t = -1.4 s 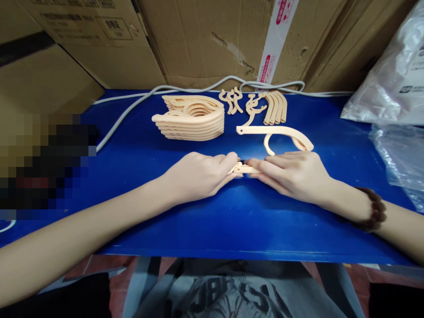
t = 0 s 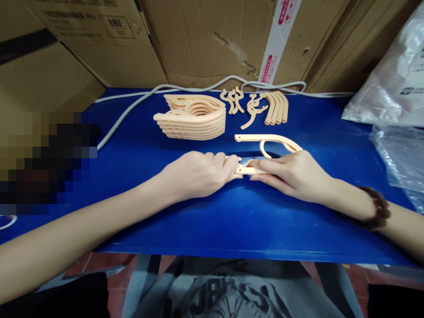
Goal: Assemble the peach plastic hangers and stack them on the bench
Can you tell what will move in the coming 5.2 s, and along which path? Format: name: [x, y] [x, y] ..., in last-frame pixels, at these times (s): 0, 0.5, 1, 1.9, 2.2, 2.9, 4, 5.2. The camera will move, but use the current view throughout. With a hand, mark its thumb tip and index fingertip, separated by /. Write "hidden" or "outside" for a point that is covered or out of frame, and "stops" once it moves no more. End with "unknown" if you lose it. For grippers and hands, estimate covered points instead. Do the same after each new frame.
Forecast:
peach plastic folding hanger: [244, 170] [246, 172] [246, 174] [246, 170] [246, 173] [246, 185] [248, 163] [246, 189]
left hand: [237, 170]/[222, 170] [241, 173]/[224, 169] [241, 175]/[220, 175] [239, 174]/[223, 178] [239, 178]/[223, 182] [242, 187]/[226, 190] [237, 166]/[232, 165] [236, 186]/[243, 179]
right hand: [257, 175]/[246, 166] [258, 179]/[246, 169] [259, 180]/[246, 169] [258, 173]/[250, 167] [259, 178]/[247, 169] [262, 190]/[251, 178] [289, 145]/[281, 145] [275, 147]/[267, 154]

